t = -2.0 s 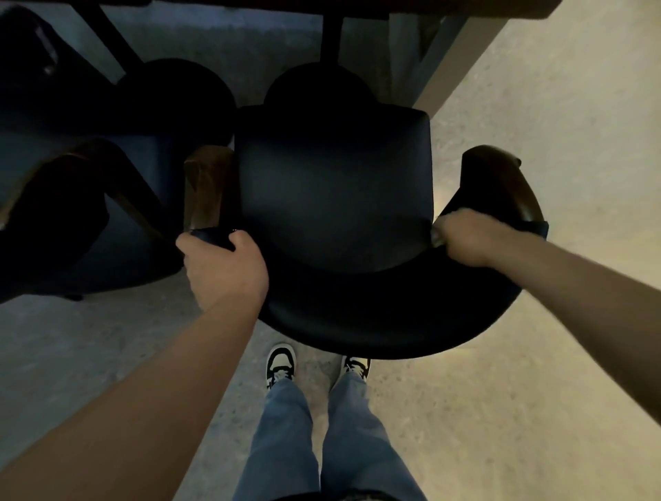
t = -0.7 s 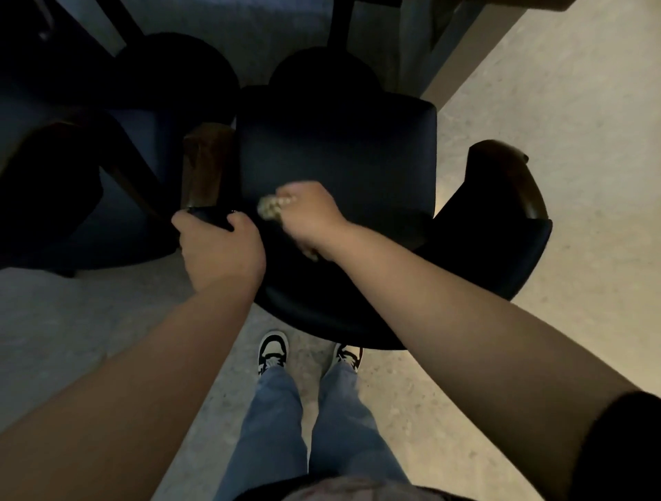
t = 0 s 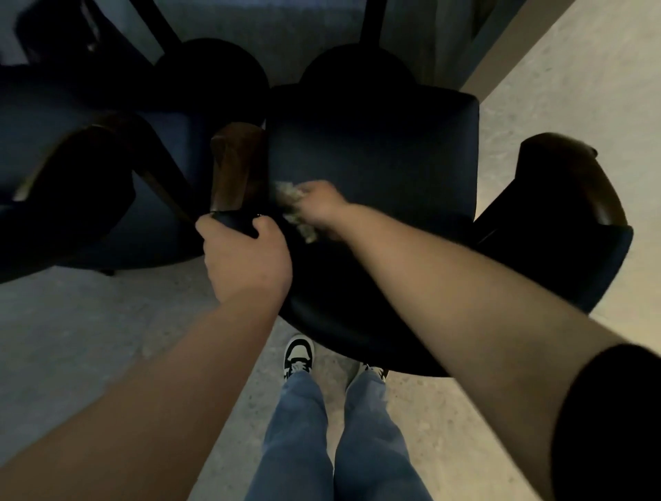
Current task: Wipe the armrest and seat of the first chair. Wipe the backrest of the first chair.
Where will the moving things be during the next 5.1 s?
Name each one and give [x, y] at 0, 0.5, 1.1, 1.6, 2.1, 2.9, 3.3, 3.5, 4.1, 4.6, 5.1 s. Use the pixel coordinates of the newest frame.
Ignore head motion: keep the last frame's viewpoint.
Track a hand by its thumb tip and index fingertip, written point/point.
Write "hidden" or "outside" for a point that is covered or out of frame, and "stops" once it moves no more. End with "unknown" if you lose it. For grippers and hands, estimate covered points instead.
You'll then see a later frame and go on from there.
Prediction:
green and cream checkered cloth: [294, 207] [366, 251] [481, 224] [334, 278] [353, 270] [333, 316] [231, 309] [265, 272] [234, 236] [239, 227] [284, 246]
left hand: [252, 215]/[221, 215] [252, 216]/[222, 215] [251, 216]/[219, 220] [256, 217]/[191, 201] [268, 245]/[289, 253] [267, 246]/[255, 226] [242, 174]/[249, 183] [242, 163]/[251, 164] [242, 171]/[248, 177] [232, 168]/[240, 173] [223, 173]/[238, 191]
right hand: [295, 214]/[293, 205] [369, 237]/[362, 244] [500, 234]/[495, 233] [357, 279]/[339, 257] [353, 278]/[353, 275] [333, 324]/[333, 314] [246, 326]/[236, 302] [270, 289]/[258, 266] [248, 261]/[238, 236] [254, 252]/[244, 228] [291, 270]/[288, 253]

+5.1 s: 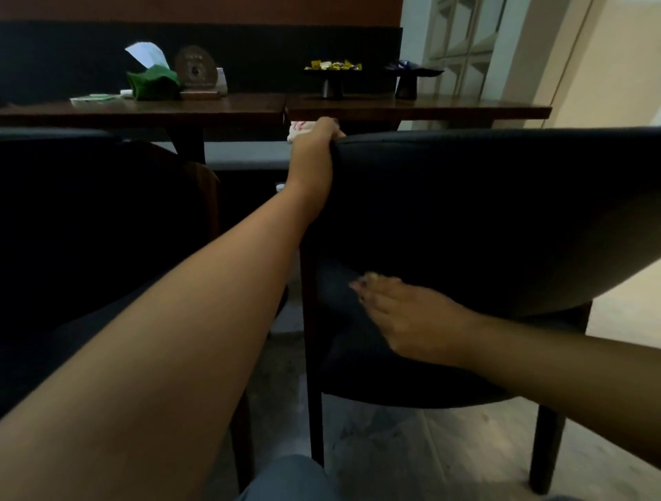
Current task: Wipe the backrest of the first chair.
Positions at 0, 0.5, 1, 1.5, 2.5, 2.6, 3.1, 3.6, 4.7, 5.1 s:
green and cream checkered cloth: [369, 281] [387, 246] [401, 283] [406, 262] [414, 310] [419, 317] [523, 236] outside outside outside
left hand: [337, 127]/[348, 144] [336, 124]/[347, 141] [388, 101]/[370, 155] [385, 104]/[375, 160] [384, 104]/[376, 155] [388, 102]/[379, 157] [395, 103]/[378, 154] outside/[599, 151] outside/[630, 154] outside/[624, 155]
right hand: [382, 316]/[372, 299] [397, 281]/[383, 265] [416, 312]/[399, 297] [424, 285]/[401, 274] [430, 333]/[421, 320] [438, 331]/[433, 329] [560, 256]/[546, 222] [615, 198]/outside outside outside

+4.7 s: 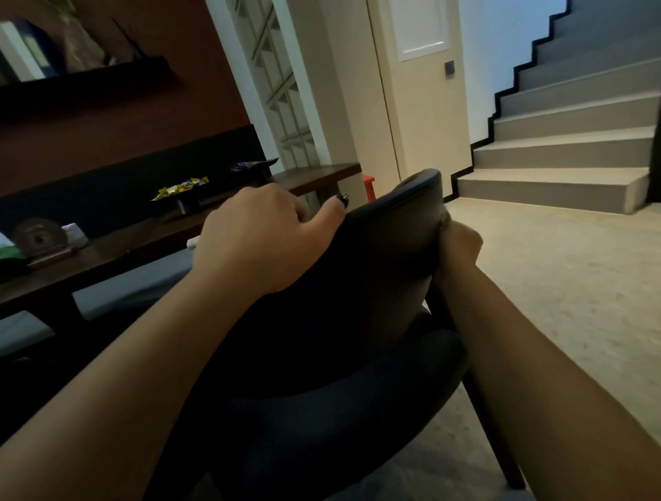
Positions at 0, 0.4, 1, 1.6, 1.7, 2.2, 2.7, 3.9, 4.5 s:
green and cream checkered cloth: [445, 221] [447, 169] [431, 169] [442, 250] [435, 279] [442, 243] [437, 280] [389, 241] [396, 285]
left hand: [346, 188]/[321, 242] [343, 188]/[317, 245] [345, 188]/[317, 244] [344, 185]/[314, 239] [344, 188]/[314, 238] [344, 187]/[314, 238] [344, 188]/[314, 238] [333, 183]/[304, 229] [313, 189]/[302, 227]
right hand: [443, 222]/[436, 226] [451, 183]/[438, 177] [426, 208]/[433, 168] [443, 267]/[421, 259] [432, 290]/[416, 290] [442, 268]/[425, 251] [435, 295]/[419, 277] [362, 287]/[399, 247] [377, 326]/[411, 284]

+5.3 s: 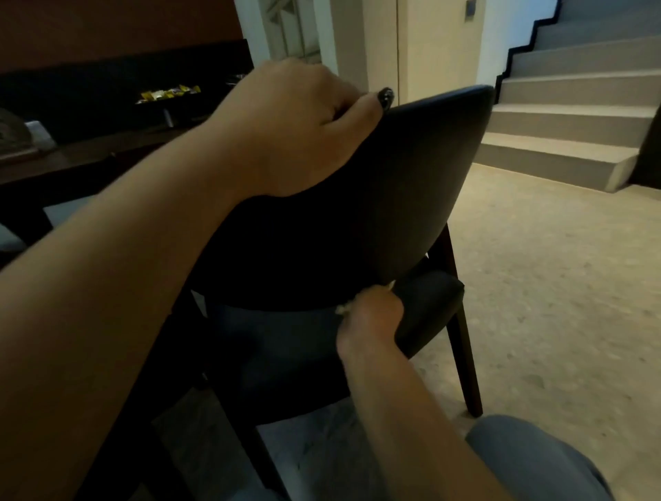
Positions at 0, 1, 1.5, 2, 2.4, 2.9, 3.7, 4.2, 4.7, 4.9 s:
green and cream checkered cloth: [362, 300] [312, 299] [241, 238] [192, 171] [234, 181] [277, 278] [287, 333] [233, 392] [290, 358] [264, 360]
left hand: [389, 85]/[350, 150] [262, 116]/[241, 184] [214, 127]/[220, 178] [178, 147]/[170, 198] [169, 149]/[171, 186] [171, 143]/[181, 189] [135, 198]/[153, 179] [206, 413]/[212, 403] [241, 405]/[245, 412] [240, 397]/[265, 395]
right hand: [370, 297]/[363, 278] [349, 295]/[315, 290] [285, 245]/[253, 230] [215, 208]/[192, 184] [270, 216]/[242, 188] [309, 276]/[285, 267] [318, 340]/[289, 327] [236, 411]/[227, 371] [312, 368]/[298, 353] [284, 374]/[269, 353]

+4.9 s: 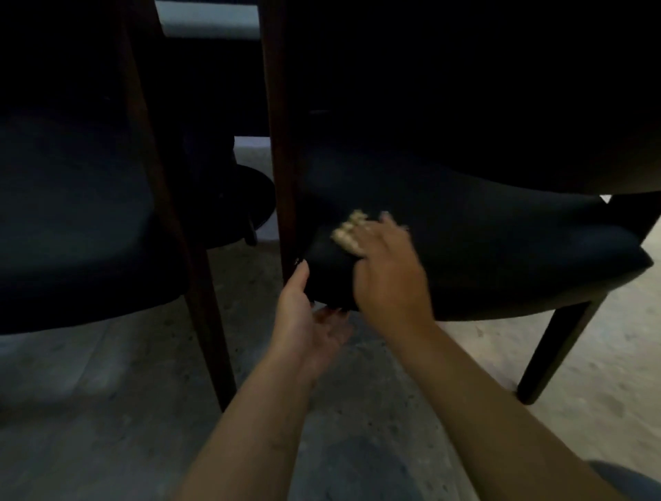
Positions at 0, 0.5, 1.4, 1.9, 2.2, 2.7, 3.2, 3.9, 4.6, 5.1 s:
green and cream checkered cloth: [352, 233] [432, 240] [530, 237] [624, 259] [608, 273] [564, 314] [414, 297] [327, 271] [371, 278] [642, 293]
left hand: [310, 262]/[332, 274] [339, 259]/[340, 269] [396, 275]/[396, 280] [398, 273]/[392, 278] [398, 275]/[393, 284] [397, 276]/[399, 289] [280, 259]/[325, 276] [279, 267]/[321, 279] [315, 245]/[331, 261] [351, 257]/[360, 269]
right hand: [370, 261]/[360, 229] [451, 265]/[443, 235] [553, 275]/[534, 239] [628, 264]/[635, 248] [638, 262]/[619, 249] [585, 295]/[554, 279] [412, 300]/[399, 252] [324, 315]/[311, 307] [376, 320]/[357, 313] [655, 282]/[649, 274]

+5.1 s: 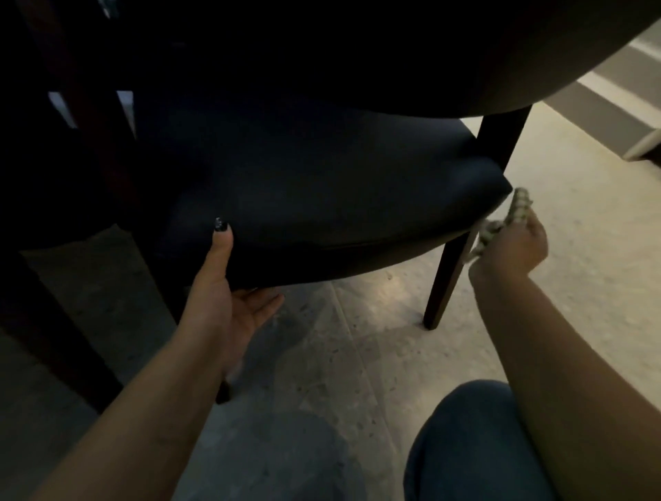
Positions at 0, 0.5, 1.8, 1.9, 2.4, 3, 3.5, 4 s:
green and cream checkered cloth: [506, 218] [383, 262] [306, 218] [266, 228] [323, 173] [396, 154] [294, 180] [302, 134]
left hand: [226, 227]/[247, 239] [231, 227]/[255, 241] [187, 228]/[244, 235] [186, 229]/[254, 230] [188, 230]/[231, 230] [187, 228]/[234, 233] [191, 230]/[242, 234] [190, 233]/[252, 241]
right hand: [514, 207]/[510, 200] [398, 266]/[390, 250] [325, 243]/[316, 208] [264, 246]/[262, 223] [331, 197]/[319, 164] [410, 170]/[397, 144] [327, 202]/[290, 167] [330, 173]/[310, 130]

